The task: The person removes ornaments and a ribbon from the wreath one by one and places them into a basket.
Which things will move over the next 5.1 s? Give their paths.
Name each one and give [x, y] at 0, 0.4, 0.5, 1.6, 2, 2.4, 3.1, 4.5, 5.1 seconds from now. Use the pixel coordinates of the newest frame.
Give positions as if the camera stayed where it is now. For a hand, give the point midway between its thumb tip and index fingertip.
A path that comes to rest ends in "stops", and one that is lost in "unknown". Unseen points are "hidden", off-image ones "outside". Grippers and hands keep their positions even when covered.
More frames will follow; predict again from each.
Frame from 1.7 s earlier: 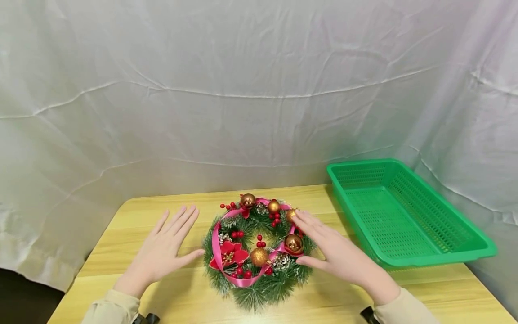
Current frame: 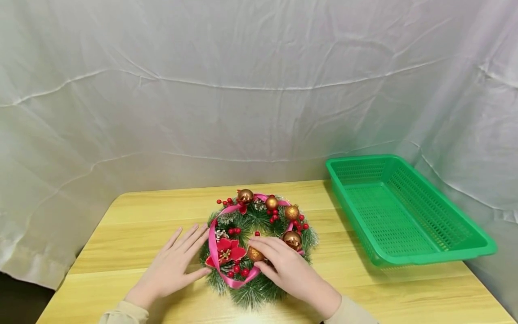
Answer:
glittery gold ball ornament: [256, 253] [264, 244] [267, 243] [310, 235] [338, 233] [362, 229] [395, 219] [371, 229] [371, 229]
right hand: [252, 253] [260, 244] [264, 242] [310, 235] [336, 235] [361, 231] [392, 219] [380, 217] [315, 234]

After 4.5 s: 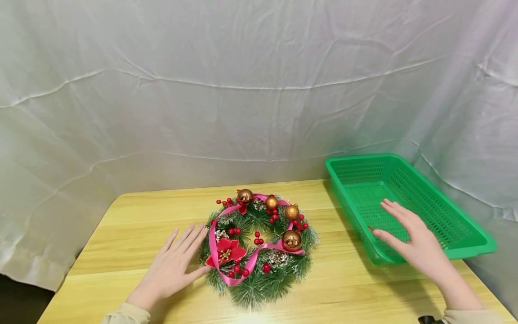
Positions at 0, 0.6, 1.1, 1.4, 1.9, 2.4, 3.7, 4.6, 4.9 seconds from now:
shiny bronze ball ornament: [291, 240] [291, 240] [291, 240] [291, 241] [290, 240] [289, 241] [334, 226] [376, 214] [386, 213]
right hand: [380, 217] [315, 234] [292, 240] [289, 242] [286, 241] [287, 242] [331, 226] [373, 215] [383, 214]

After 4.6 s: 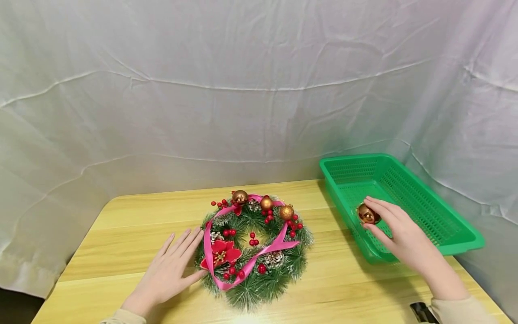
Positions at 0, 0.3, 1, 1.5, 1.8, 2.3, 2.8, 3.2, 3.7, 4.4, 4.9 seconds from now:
shiny bronze ball ornament: [368, 212] [378, 212] [392, 216] [380, 200] stops
glittery gold ball ornament: [286, 212] [286, 212] [286, 212] [286, 212] [286, 212] [286, 212] [286, 212] [286, 212] [287, 212] [287, 210] [296, 207]
right hand: [366, 214] [376, 213] [389, 216] [392, 217] [387, 218] [359, 215] [317, 212] [295, 211] [285, 211] [285, 210] [294, 207]

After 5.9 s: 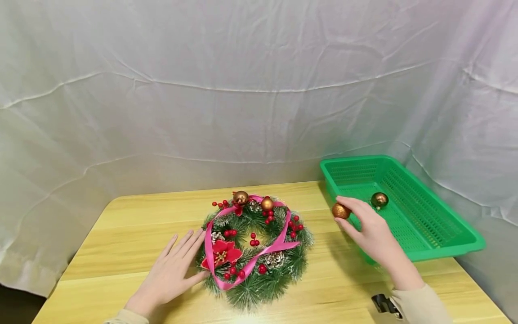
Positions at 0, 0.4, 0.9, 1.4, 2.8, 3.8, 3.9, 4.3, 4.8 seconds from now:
glittery gold ball ornament: [341, 211] [365, 213] [383, 211] [401, 214] [377, 218] stops
right hand: [338, 209] [362, 214] [380, 211] [396, 213] [385, 214] [279, 192] [274, 191] [264, 202] [263, 205]

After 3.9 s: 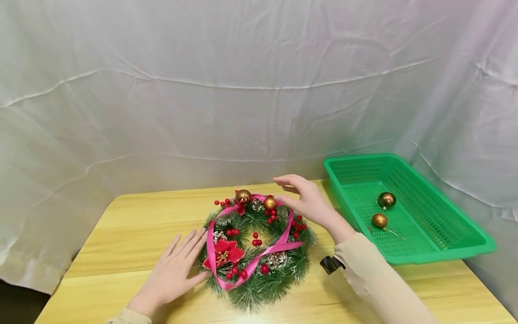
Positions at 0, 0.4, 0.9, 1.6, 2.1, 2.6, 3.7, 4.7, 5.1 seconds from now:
matte gold ball ornament: [270, 202] [271, 202] [271, 204] [276, 196] [328, 198] [378, 211] [413, 225] [380, 241] [380, 241]
right hand: [276, 190] [267, 201] [265, 205] [273, 198] [325, 200] [375, 212] [410, 225] [375, 199] [317, 184]

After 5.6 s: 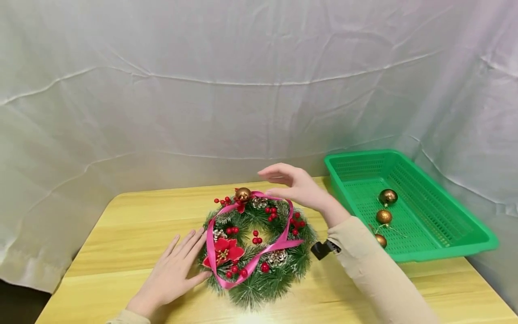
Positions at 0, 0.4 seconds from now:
right hand: [265, 183] [249, 183]

